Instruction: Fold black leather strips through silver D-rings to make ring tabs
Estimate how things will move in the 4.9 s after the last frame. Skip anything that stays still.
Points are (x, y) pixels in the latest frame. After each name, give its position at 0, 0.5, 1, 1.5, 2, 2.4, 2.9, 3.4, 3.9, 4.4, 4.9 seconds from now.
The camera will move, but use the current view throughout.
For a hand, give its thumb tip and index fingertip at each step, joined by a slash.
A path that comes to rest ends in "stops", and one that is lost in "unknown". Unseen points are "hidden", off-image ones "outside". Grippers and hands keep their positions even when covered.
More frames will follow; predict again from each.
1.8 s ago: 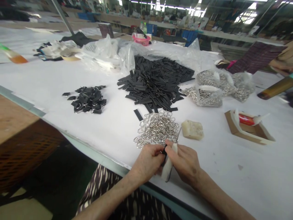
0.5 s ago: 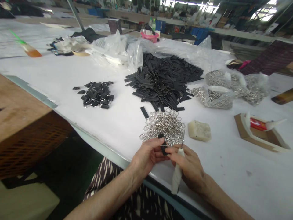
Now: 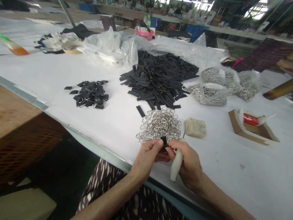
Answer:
white-handled awl: (177, 162) (180, 155) (183, 153) (184, 151) (180, 152) (179, 152) (179, 152) (178, 152) (188, 152) (200, 150) (225, 139)
left hand: (165, 141)/(168, 149) (169, 149)/(172, 151) (169, 150)/(173, 153) (170, 150)/(176, 148) (168, 149)/(174, 149) (168, 148)/(172, 149) (167, 148)/(172, 148) (167, 147)/(171, 149) (165, 145)/(166, 149) stops
right hand: (170, 149)/(169, 151) (169, 146)/(173, 146) (169, 146)/(173, 143) (170, 146)/(175, 144) (170, 146)/(173, 145) (170, 146)/(172, 145) (169, 146)/(172, 144) (169, 146)/(172, 145) (173, 145)/(178, 144) (181, 141)/(188, 142) (207, 133)/(199, 130)

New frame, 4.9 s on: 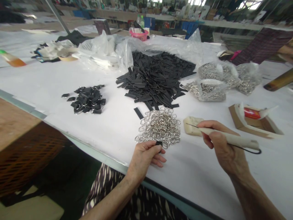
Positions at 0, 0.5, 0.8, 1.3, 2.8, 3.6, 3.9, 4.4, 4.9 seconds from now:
white-handled awl: (224, 137) (236, 127) (225, 127) (220, 127) (198, 138) (213, 132) (208, 137) (200, 145) (195, 145)
black leather strip with D-ring: (159, 144) (161, 143) (164, 144) (164, 144) (172, 156) (166, 153) (158, 147) (122, 134) (113, 133)
left hand: (163, 146)/(165, 151) (167, 144)/(166, 148) (169, 145)/(167, 150) (168, 145)/(168, 150) (174, 159)/(174, 165) (168, 155)/(167, 163) (161, 147)/(162, 154) (125, 133)/(126, 136) (115, 132)/(115, 135)
right hand: (206, 132)/(197, 129) (213, 121)/(217, 125) (207, 124)/(212, 127) (205, 124)/(210, 128) (183, 147)/(187, 147) (197, 129)/(199, 134) (188, 133)/(187, 130) (183, 140)/(182, 132) (180, 142)/(179, 135)

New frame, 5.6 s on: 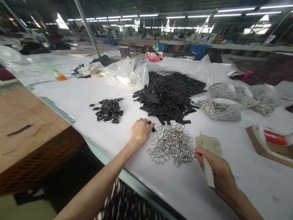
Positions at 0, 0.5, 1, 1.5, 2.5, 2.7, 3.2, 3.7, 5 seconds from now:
white-handled awl: (208, 168) (186, 185) (168, 177) (167, 173) (192, 167) (192, 169) (196, 178) (179, 185) (187, 169)
black leather strip: (152, 126) (152, 132) (152, 139) (155, 149) (171, 165) (171, 168) (169, 163) (166, 158) (169, 158)
silver D-ring: hidden hidden hidden (160, 161) (175, 164) (176, 169) (170, 159) (165, 157) hidden
left hand: (153, 125)/(149, 126) (152, 127)/(152, 124) (152, 141)/(154, 140) (156, 151)/(156, 149) (168, 167)/(175, 162) (166, 169)/(177, 158) (171, 162)/(170, 151) (166, 162)/(166, 154) (172, 161)/(175, 161)
right hand: (196, 158)/(194, 153) (180, 170)/(176, 174) (166, 162)/(164, 165) (167, 160)/(163, 163) (180, 162)/(180, 162) (180, 165)/(183, 167) (181, 161)/(182, 163) (174, 170)/(170, 179) (175, 163)/(180, 163)

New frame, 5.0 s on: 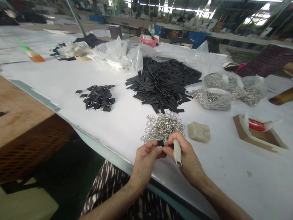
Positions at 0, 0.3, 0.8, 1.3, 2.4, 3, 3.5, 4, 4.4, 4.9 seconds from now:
white-handled awl: (177, 152) (177, 154) (180, 152) (179, 152) (177, 153) (176, 153) (176, 156) (206, 138) (232, 130) (224, 130)
silver D-ring: hidden hidden hidden hidden hidden hidden hidden (160, 152) (162, 148) (167, 150)
left hand: (163, 146)/(166, 146) (163, 147)/(166, 146) (164, 147)/(166, 146) (167, 149)/(172, 150) (165, 148)/(167, 152) (163, 150)/(165, 155) (163, 151)/(166, 156) (164, 146)/(165, 152) (166, 144)/(166, 149) (171, 146)/(170, 150)
right hand: (166, 148)/(171, 147) (167, 146)/(168, 143) (168, 146)/(172, 144) (168, 146)/(171, 145) (168, 146)/(170, 146) (168, 146)/(169, 147) (168, 148)/(169, 150) (189, 133)/(187, 132) (211, 125)/(214, 132) (209, 129)/(212, 133)

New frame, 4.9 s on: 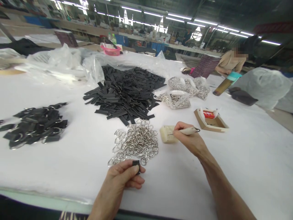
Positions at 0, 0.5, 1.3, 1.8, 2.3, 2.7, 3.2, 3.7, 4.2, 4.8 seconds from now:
white-handled awl: (186, 131) (185, 131) (176, 146) (171, 148) (175, 141) (178, 144) (174, 148) (170, 144) (162, 152) (160, 152)
black leather strip: (136, 165) (137, 164) (140, 167) (142, 170) (142, 176) (139, 175) (63, 143) hidden hidden hidden
left hand: (141, 166)/(143, 170) (142, 167)/(141, 169) (143, 171)/(144, 174) (145, 174)/(146, 178) (145, 179)/(142, 189) (141, 178)/(135, 190) (63, 145)/(58, 146) (117, 154)/(120, 151) (135, 121)/(141, 117) (139, 116)/(139, 113)
right hand: (175, 133)/(178, 136) (174, 133)/(177, 136) (158, 152)/(163, 156) (155, 157)/(159, 162) (157, 147)/(166, 154) (159, 149)/(162, 150) (155, 147)/(156, 147) (160, 140)/(161, 141) (153, 145)/(154, 149) (153, 146)/(154, 150)

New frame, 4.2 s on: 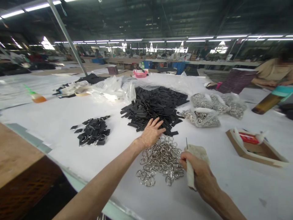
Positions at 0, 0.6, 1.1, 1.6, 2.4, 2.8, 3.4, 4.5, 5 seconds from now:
white-handled awl: (190, 171) (188, 171) (186, 176) (187, 178) (192, 186) (175, 192) (189, 182) (187, 183) (176, 208)
black leather strip: hidden hidden hidden hidden (148, 150) (152, 175) (161, 187) (167, 183) (158, 176)
silver D-ring: hidden hidden hidden hidden hidden hidden (168, 179) (168, 177) (158, 175)
bunch of black leather strips: (153, 120) (154, 120) (139, 129) (137, 144) (136, 148) stops
left hand: (161, 135)/(166, 131) (164, 130)/(164, 127) (147, 141)/(149, 136) (140, 156)/(140, 149) (144, 155)/(147, 157) (154, 175)/(158, 177) (162, 185)/(164, 188) (169, 184)/(164, 164) (161, 180)/(161, 173)
right hand: (180, 162)/(181, 166) (180, 163)/(181, 168) (178, 166)/(181, 173) (176, 169)/(180, 174) (182, 178)/(181, 182) (171, 182)/(171, 188) (173, 176)/(177, 176) (174, 173)/(176, 175) (168, 191)/(165, 199)

